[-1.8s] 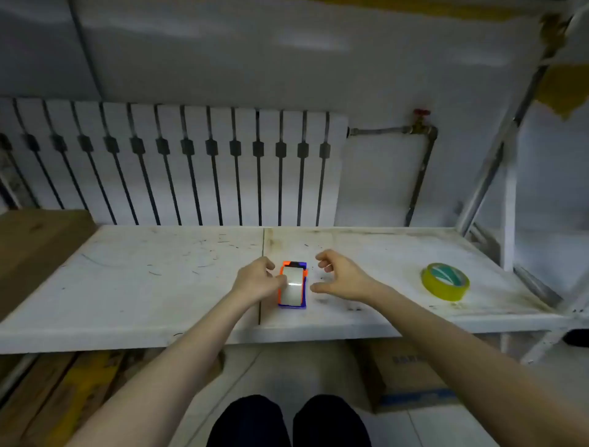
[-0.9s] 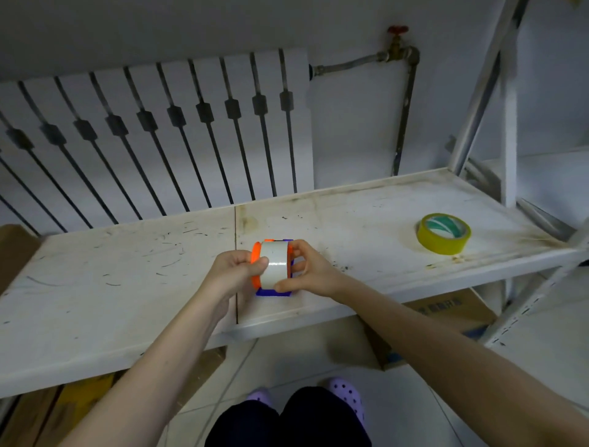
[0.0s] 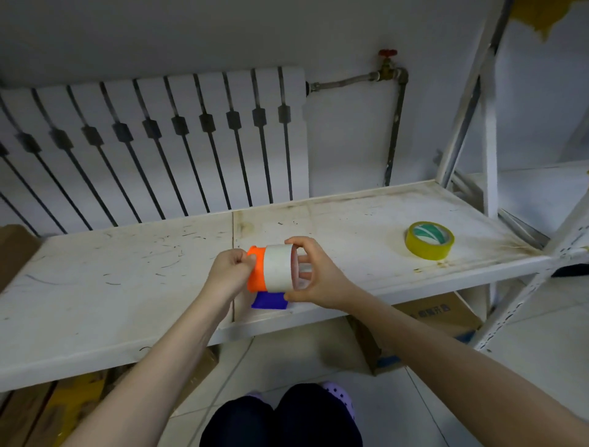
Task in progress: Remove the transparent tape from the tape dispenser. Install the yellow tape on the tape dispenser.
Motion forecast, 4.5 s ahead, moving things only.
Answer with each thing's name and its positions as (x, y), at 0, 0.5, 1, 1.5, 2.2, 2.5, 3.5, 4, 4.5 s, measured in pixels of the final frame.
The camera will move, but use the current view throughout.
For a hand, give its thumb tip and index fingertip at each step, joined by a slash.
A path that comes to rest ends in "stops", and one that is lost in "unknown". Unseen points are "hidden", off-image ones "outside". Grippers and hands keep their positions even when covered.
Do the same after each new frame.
orange and blue tape dispenser: (264, 280) (269, 272) (301, 267) (300, 268) (299, 259) (283, 236) (259, 243) (255, 277) (268, 274)
transparent tape roll: (281, 268) (307, 268) (377, 235) (367, 247) stops
yellow tape roll: (429, 240) (429, 240) (429, 240) (435, 237) (372, 220) (331, 225) (283, 246) (275, 269) (278, 274)
left hand: (253, 252)/(255, 265) (250, 252)/(254, 260) (286, 248)/(289, 256) (287, 259)/(283, 255) (282, 260)/(289, 263) (270, 250)/(277, 249) (253, 257)/(260, 252) (260, 267)/(265, 266) (260, 270)/(269, 266)
right hand: (280, 295)/(283, 246) (314, 289)/(309, 248) (365, 245)/(394, 218) (417, 243)/(427, 230) (378, 246)/(379, 239) (336, 262)/(339, 253) (296, 267)/(290, 259) (291, 278)/(284, 274) (280, 278)/(279, 273)

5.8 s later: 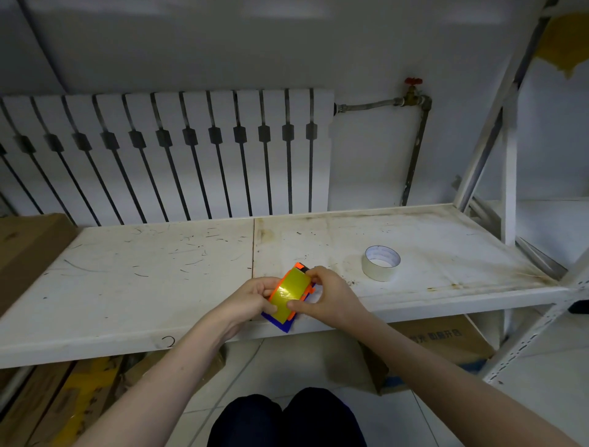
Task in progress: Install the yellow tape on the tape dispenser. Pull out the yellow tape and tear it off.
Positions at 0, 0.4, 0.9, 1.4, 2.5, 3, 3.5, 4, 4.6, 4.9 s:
yellow tape roll: (289, 294) (277, 298) (273, 299) (281, 298) (278, 296) (280, 297) (280, 303) (279, 300) (281, 295) (282, 295)
left hand: (275, 311)/(293, 289) (269, 295)/(275, 291) (274, 292)/(264, 294) (286, 289)/(268, 295) (282, 295)/(267, 266) (289, 305)/(279, 272) (292, 310)/(279, 272) (293, 308)/(276, 276) stops
right hand: (287, 304)/(302, 276) (283, 308)/(285, 278) (289, 277)/(284, 272) (280, 275)/(293, 283) (277, 282)/(287, 273) (278, 280)/(288, 267) (282, 283)/(284, 269) (287, 280)/(288, 278) (278, 282)/(288, 273) (300, 268)/(300, 274)

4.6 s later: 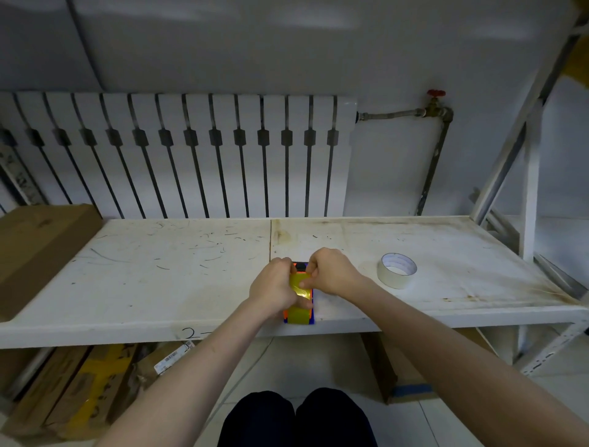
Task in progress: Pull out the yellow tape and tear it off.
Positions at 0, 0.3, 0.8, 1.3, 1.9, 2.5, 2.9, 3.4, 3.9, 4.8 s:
orange and blue tape dispenser: (300, 291) (302, 291) (303, 292) (307, 295) (309, 293) (312, 304) (316, 300) (318, 297) (314, 304) (315, 304)
yellow tape roll: (300, 296) (302, 296) (298, 296) (298, 294) (300, 291) (307, 287) (307, 289) (311, 291) (306, 290) (304, 294)
left hand: (313, 308)/(294, 275) (315, 309)/(295, 274) (311, 310)/(297, 273) (304, 308)/(300, 273) (310, 295)/(295, 266) (321, 290)/(307, 279) (325, 299)/(306, 282) (324, 307)/(308, 277) (318, 294)/(308, 286) (311, 305)/(303, 275)
right hand: (298, 283)/(308, 275) (319, 270)/(320, 276) (312, 273)/(314, 280) (305, 272)/(313, 279) (308, 269)/(315, 279) (315, 268)/(315, 274) (312, 260)/(313, 267) (334, 263)/(337, 270) (308, 259)/(311, 264) (354, 255)/(355, 261)

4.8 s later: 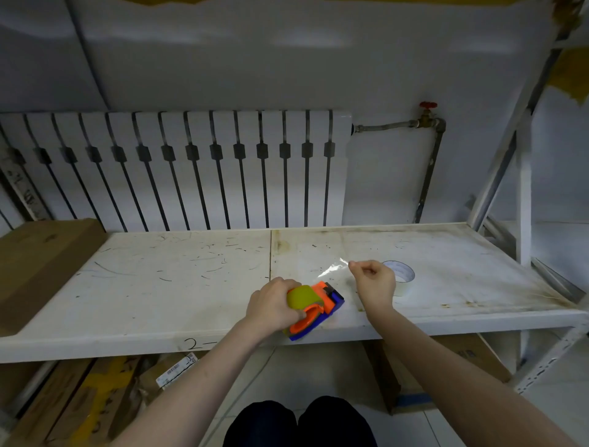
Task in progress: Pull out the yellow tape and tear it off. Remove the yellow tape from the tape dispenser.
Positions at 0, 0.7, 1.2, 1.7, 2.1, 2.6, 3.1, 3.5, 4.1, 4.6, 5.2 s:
orange and blue tape dispenser: (314, 312) (314, 313) (305, 312) (305, 312) (305, 312) (282, 305) (295, 302) (297, 302) (297, 301) (295, 298) (294, 295)
yellow tape roll: (303, 302) (304, 301) (297, 298) (291, 300) (291, 299) (267, 292) (257, 286) (259, 289) stops
left hand: (309, 313)/(301, 283) (311, 307)/(305, 284) (312, 299)/(300, 273) (303, 298)/(293, 281) (305, 299)/(294, 283) (274, 287)/(269, 261) (297, 288)/(308, 272) (296, 301)/(299, 301) (290, 303)/(292, 303) (293, 301)/(301, 281) (294, 302)/(298, 285)
right hand: (351, 263)/(352, 269) (309, 250)/(311, 255) (372, 256)/(374, 262) (353, 246)/(351, 250) (297, 244)/(300, 250) (351, 259)/(353, 265) (346, 281)/(346, 288) (341, 293)/(344, 298) (336, 297)/(338, 301) (328, 291)/(334, 287) (335, 275)/(335, 278)

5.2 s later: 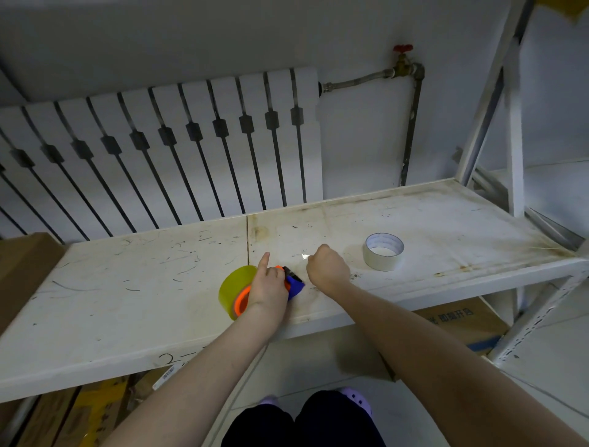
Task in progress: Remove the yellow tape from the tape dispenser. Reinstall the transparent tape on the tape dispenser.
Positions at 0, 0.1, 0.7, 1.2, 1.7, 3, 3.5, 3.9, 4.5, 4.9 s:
orange and blue tape dispenser: (274, 289) (274, 288) (272, 301) (277, 298) (286, 286) (287, 296) (290, 299) (289, 298) (291, 302) (289, 303)
yellow tape roll: (237, 289) (237, 289) (236, 285) (235, 284) (235, 283) (238, 286) (245, 284) (245, 283) (249, 279) (247, 277)
left hand: (275, 298)/(278, 277) (278, 295)/(277, 280) (306, 280)/(283, 272) (299, 290)/(283, 273) (303, 281)/(286, 262) (305, 298)/(298, 273) (298, 307)/(296, 282) (284, 299)/(295, 287) (287, 301)/(292, 296) (279, 292)/(289, 297)
right hand: (318, 260)/(319, 263) (317, 259)/(316, 262) (315, 256)/(322, 264) (319, 261)/(323, 268) (328, 261)/(332, 272) (334, 275)/(337, 282) (336, 295)/(339, 299) (338, 287)/(343, 291) (343, 291)/(333, 275) (326, 293)/(328, 292)

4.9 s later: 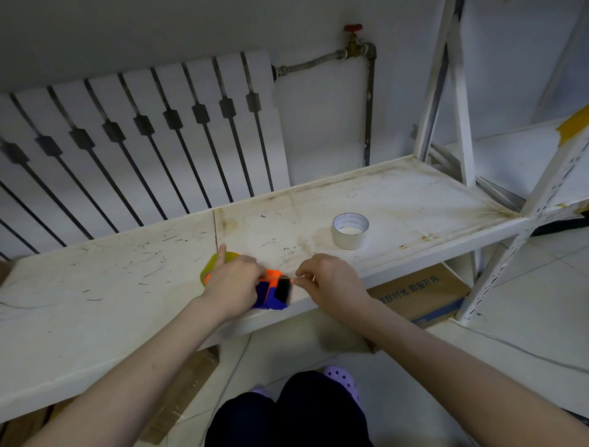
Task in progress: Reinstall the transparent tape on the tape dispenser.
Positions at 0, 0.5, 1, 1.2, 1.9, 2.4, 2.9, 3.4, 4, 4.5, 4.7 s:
orange and blue tape dispenser: (261, 289) (263, 289) (260, 285) (260, 285) (268, 286) (257, 275) (258, 268) (262, 267) (265, 265) (269, 266) (270, 267)
yellow tape roll: (215, 268) (217, 269) (223, 275) (223, 273) (215, 273) (198, 296) (202, 305) (205, 306) (207, 302) (210, 298) (211, 299)
left hand: (250, 280)/(261, 283) (255, 286)/(263, 286) (254, 298)/(264, 278) (256, 300)/(267, 277) (285, 300)/(275, 278) (278, 283)/(258, 265) (280, 275)/(252, 261) (282, 274)/(254, 261) (285, 273)/(258, 259) stops
right hand: (296, 274)/(298, 273) (305, 282)/(318, 292) (305, 285)/(301, 282) (314, 305)/(314, 300) (300, 279)/(310, 301) (297, 258)/(300, 268) (284, 240)/(292, 250) (293, 234)/(300, 244) (293, 235)/(299, 244) (292, 236)/(299, 243) (299, 239)/(306, 247)

